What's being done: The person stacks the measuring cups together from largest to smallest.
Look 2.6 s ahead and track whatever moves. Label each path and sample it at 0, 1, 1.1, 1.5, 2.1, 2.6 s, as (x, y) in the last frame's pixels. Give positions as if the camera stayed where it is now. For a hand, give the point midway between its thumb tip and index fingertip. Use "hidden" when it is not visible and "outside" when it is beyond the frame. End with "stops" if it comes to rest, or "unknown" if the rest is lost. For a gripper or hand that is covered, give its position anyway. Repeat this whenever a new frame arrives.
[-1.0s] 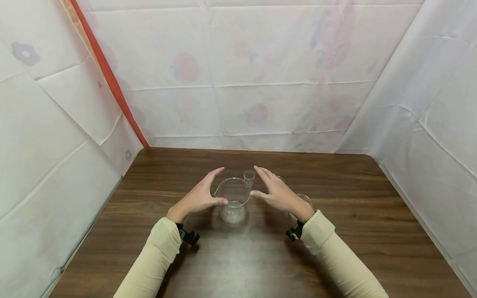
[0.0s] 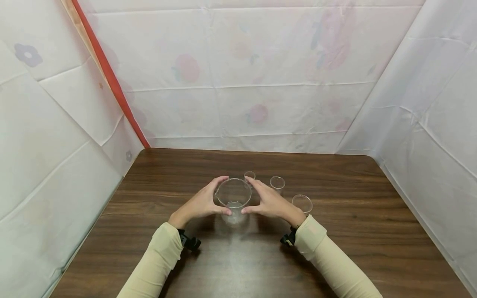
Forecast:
left hand: (224, 196) (224, 197) (224, 197) (225, 198) (227, 197) (234, 202)

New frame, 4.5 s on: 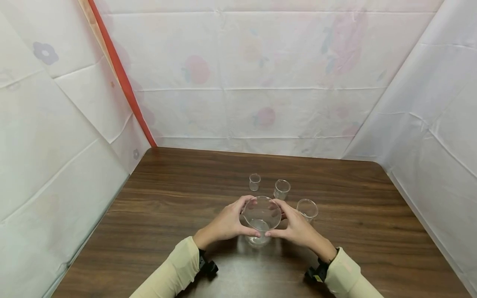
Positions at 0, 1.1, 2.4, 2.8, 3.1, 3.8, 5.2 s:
right hand: (261, 217) (262, 218) (282, 205) (287, 204) (289, 204) (295, 206) (296, 209)

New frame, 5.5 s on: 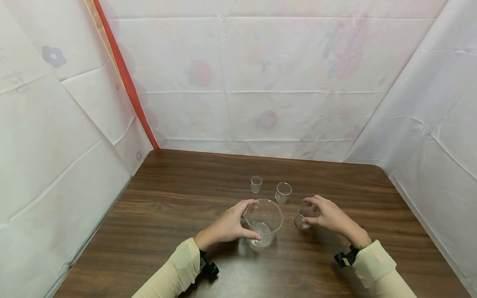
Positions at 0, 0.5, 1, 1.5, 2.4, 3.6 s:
medium clear glass beaker: (306, 215) (305, 216) (306, 212) (307, 208) (306, 201) (302, 196)
right hand: (297, 211) (297, 212) (297, 208) (297, 205) (296, 197) (292, 193)

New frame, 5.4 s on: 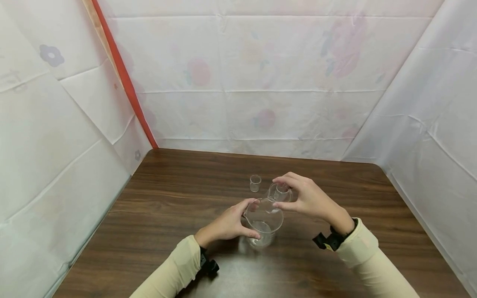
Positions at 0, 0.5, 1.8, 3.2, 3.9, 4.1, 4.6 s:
medium clear glass beaker: (278, 198) (272, 203) (265, 212) (262, 219) (261, 221) (261, 221) (261, 225)
right hand: (267, 196) (261, 201) (253, 212) (251, 218) (250, 220) (250, 221) (251, 224)

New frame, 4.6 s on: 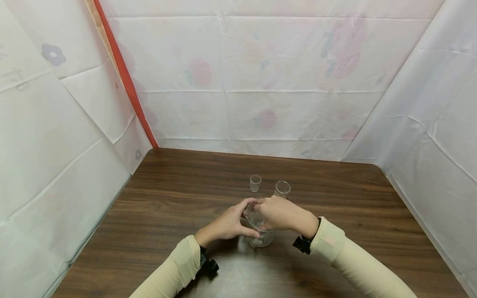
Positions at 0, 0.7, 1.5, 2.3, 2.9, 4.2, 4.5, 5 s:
right hand: (251, 224) (250, 224) (249, 224) (248, 223) (247, 220) (254, 205) (255, 201) (259, 192)

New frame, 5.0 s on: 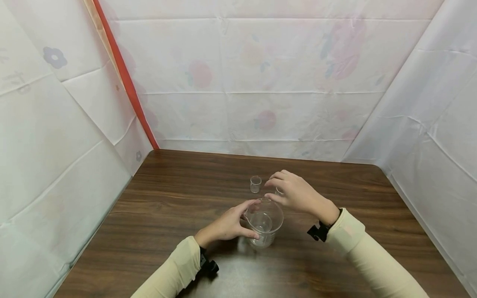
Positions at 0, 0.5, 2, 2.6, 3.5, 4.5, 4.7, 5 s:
right hand: (259, 193) (263, 186) (273, 183) (274, 185) stops

